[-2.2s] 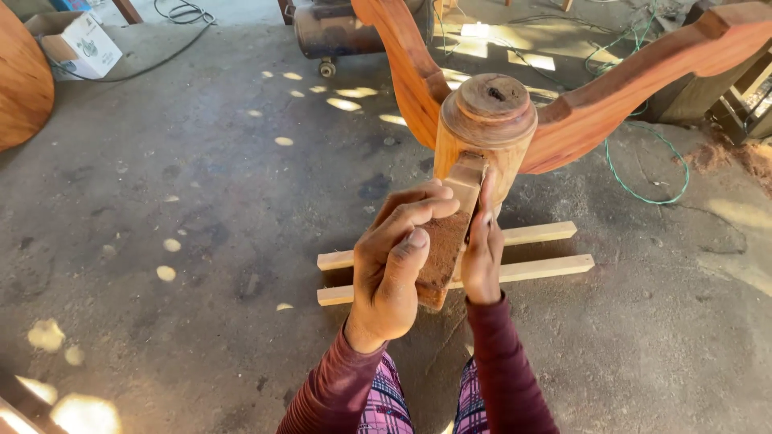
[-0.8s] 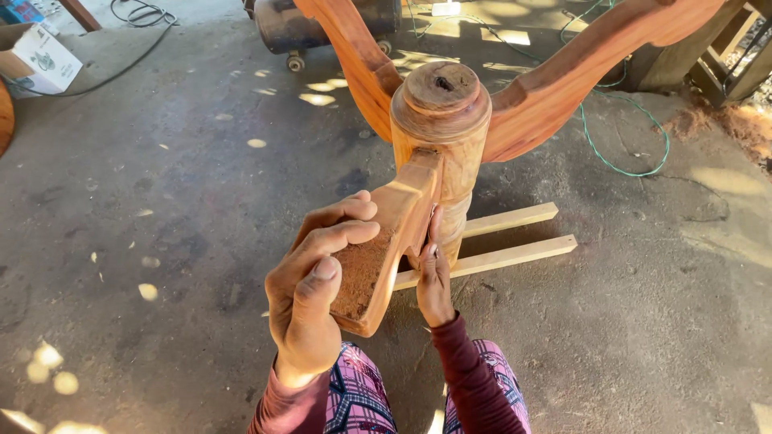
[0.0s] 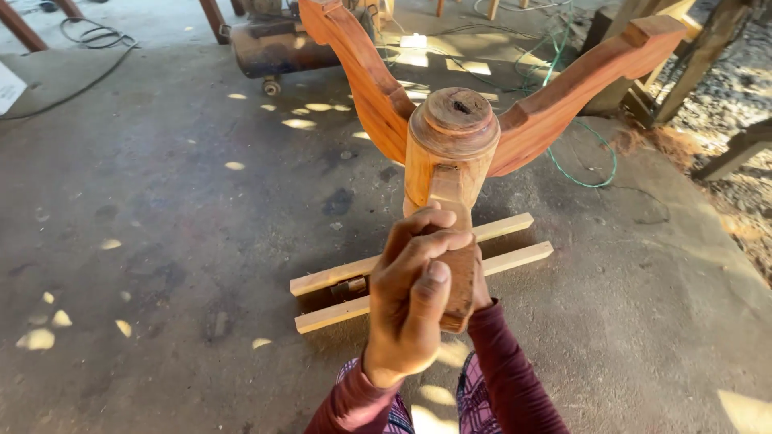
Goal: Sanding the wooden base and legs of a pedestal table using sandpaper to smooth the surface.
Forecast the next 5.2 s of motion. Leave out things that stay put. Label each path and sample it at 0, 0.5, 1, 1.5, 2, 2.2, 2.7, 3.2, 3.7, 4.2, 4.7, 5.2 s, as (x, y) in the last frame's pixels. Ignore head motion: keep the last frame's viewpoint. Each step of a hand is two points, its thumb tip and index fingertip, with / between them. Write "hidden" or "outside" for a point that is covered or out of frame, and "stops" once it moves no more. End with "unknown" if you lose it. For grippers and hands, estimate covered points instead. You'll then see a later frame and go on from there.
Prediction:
reddish-brown piece of sandpaper: (499, 249) (525, 258) (515, 231) (551, 174) (517, 143) (522, 166) (531, 161) (523, 171) (514, 175) (689, 217) (441, 139) (510, 161)
left hand: (438, 270)/(460, 238) (428, 278)/(448, 254) unknown
right hand: (427, 259)/(429, 234) (566, 249)/(550, 231) (543, 219)/(537, 207) (596, 144)/(596, 113) (553, 151)/(553, 105) (553, 150)/(557, 107) (559, 151)/(568, 112) (562, 151)/(574, 110) (560, 150)/(571, 112) (549, 151)/(553, 107) stops

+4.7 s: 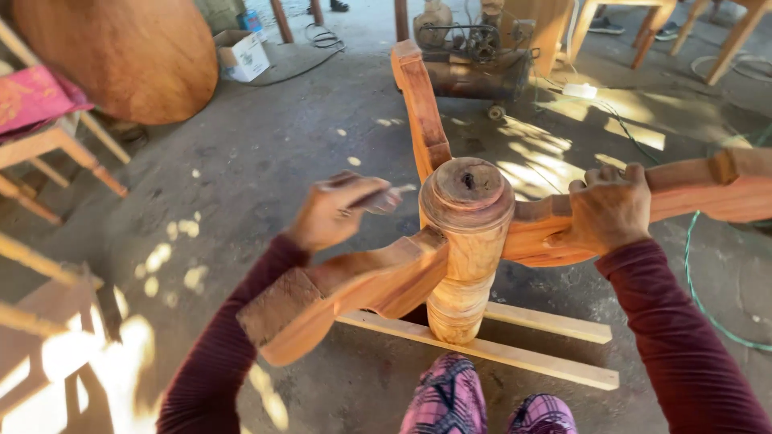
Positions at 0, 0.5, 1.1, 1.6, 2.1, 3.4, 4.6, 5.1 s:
reddish-brown piece of sandpaper: (376, 197) (464, 239) (503, 227) (488, 223) (457, 240) (471, 217) (429, 237) (449, 243)
left hand: (362, 205)/(385, 187) (457, 229)/(459, 219) (487, 228)/(486, 205) (474, 222)/(470, 207) (456, 222)/(441, 221) (477, 221)/(465, 208) (420, 239)/(442, 221) (435, 247)/(458, 235)
right hand: (552, 249)/(584, 200) (552, 250)/(583, 199) (547, 252)/(579, 203) (542, 247)/(571, 202) (543, 247)/(568, 201) (541, 253)/(568, 207) (541, 247)/(567, 200) (545, 250)/(572, 201)

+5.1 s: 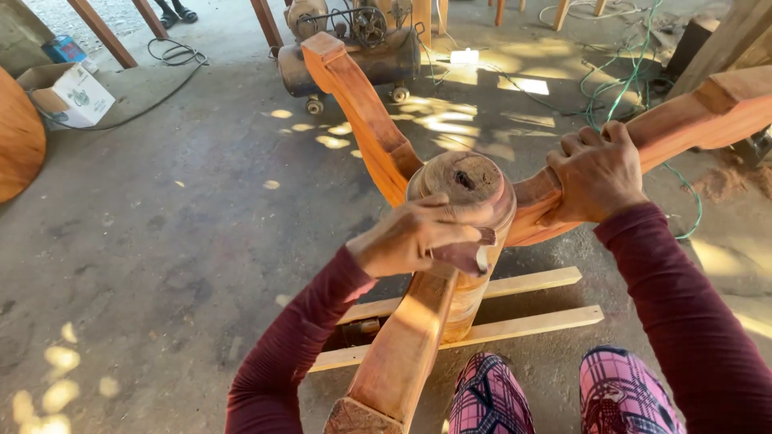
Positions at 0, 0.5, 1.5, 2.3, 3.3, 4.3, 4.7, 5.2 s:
reddish-brown piece of sandpaper: (462, 252) (372, 297) outside (453, 362) outside (535, 397) (511, 409) (535, 313)
left hand: (444, 261)/(474, 241) (366, 310)/(381, 290) outside (436, 389)/(460, 361) outside (556, 411)/(543, 384) (506, 412)/(494, 412) (551, 329)/(536, 316)
right hand: (548, 225)/(561, 167) (522, 234)/(529, 180) (589, 385)/(570, 328) (481, 340)/(442, 294) (462, 366)/(465, 324) (483, 216)/(470, 161) (476, 211)/(461, 158) (497, 245)/(463, 173)

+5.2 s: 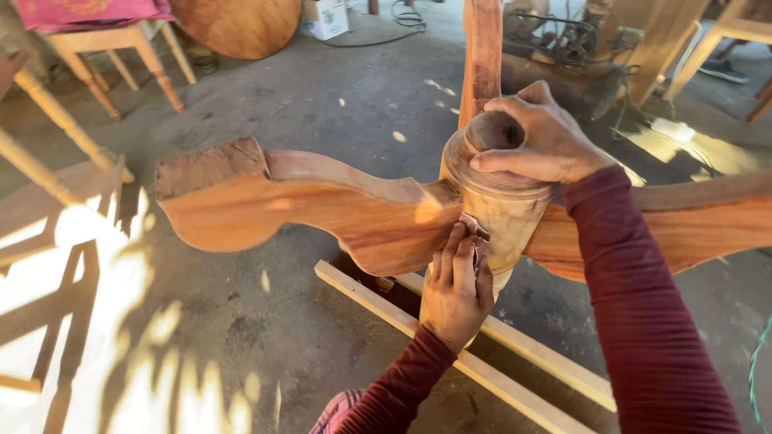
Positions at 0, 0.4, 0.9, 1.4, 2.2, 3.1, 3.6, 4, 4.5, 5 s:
reddish-brown piece of sandpaper: (473, 235) (505, 247) (522, 277) (449, 143) (479, 137) (523, 204) (550, 245) (512, 237) (512, 262) (488, 300)
left hand: (481, 262)/(470, 233) (500, 258)/(497, 226) (508, 269)/(507, 247) (470, 164)/(451, 151) (497, 167)/(476, 139) (510, 192)/(496, 165) (537, 253)/(533, 226) (509, 264)/(508, 229) (501, 270)/(515, 248) (478, 308)/(481, 278)
right hand: (478, 169)/(491, 109) (493, 176)/(505, 113) (494, 165)/(501, 109) (495, 165)/(505, 107) (519, 133)/(513, 112) (530, 135)/(517, 117) (527, 138)/(515, 120) (524, 146)/(511, 126) (526, 145)/(516, 125) (520, 148)/(513, 126)

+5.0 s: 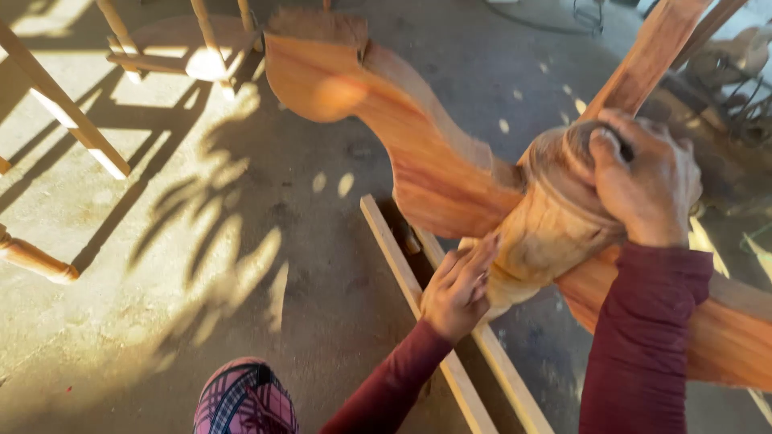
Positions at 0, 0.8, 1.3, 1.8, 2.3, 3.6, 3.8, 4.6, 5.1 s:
reddish-brown piece of sandpaper: (486, 271) (505, 265) (456, 255) (487, 145) (434, 183) (438, 164) (443, 160) (429, 171) (419, 147)
left hand: (474, 276)/(490, 245) (514, 268)/(522, 241) (455, 258)/(457, 229) (481, 178)/(482, 130) (447, 185)/(436, 154) (442, 180)/(421, 142) (445, 180)/(429, 137) (428, 174)/(412, 135) (425, 162)/(408, 123)
right hand: (600, 137)/(608, 115) (604, 137)/(616, 120) (571, 135)/(611, 111) (624, 162)/(663, 129) (646, 157)/(656, 146) (588, 159)/(625, 124) (592, 156)/(628, 122) (596, 151)/(631, 118) (597, 147)/(632, 113)

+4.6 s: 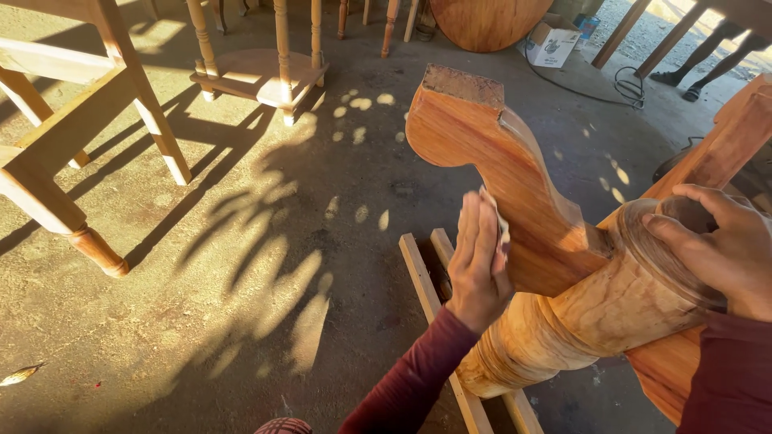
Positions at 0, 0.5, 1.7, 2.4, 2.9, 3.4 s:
reddish-brown piece of sandpaper: (498, 231) (489, 208) (467, 207) (468, 209) (453, 233) (457, 240)
left hand: (496, 233)/(485, 197) (493, 222)/(481, 185) (469, 226)/(475, 187) (466, 223)/(477, 191) (455, 235)/(470, 209) (455, 245)/(474, 225)
right hand: (650, 219)/(684, 190) (652, 216)/(684, 186) (661, 218)/(683, 192) (663, 228)/(683, 200) (664, 228)/(686, 202) (657, 231)/(678, 201)

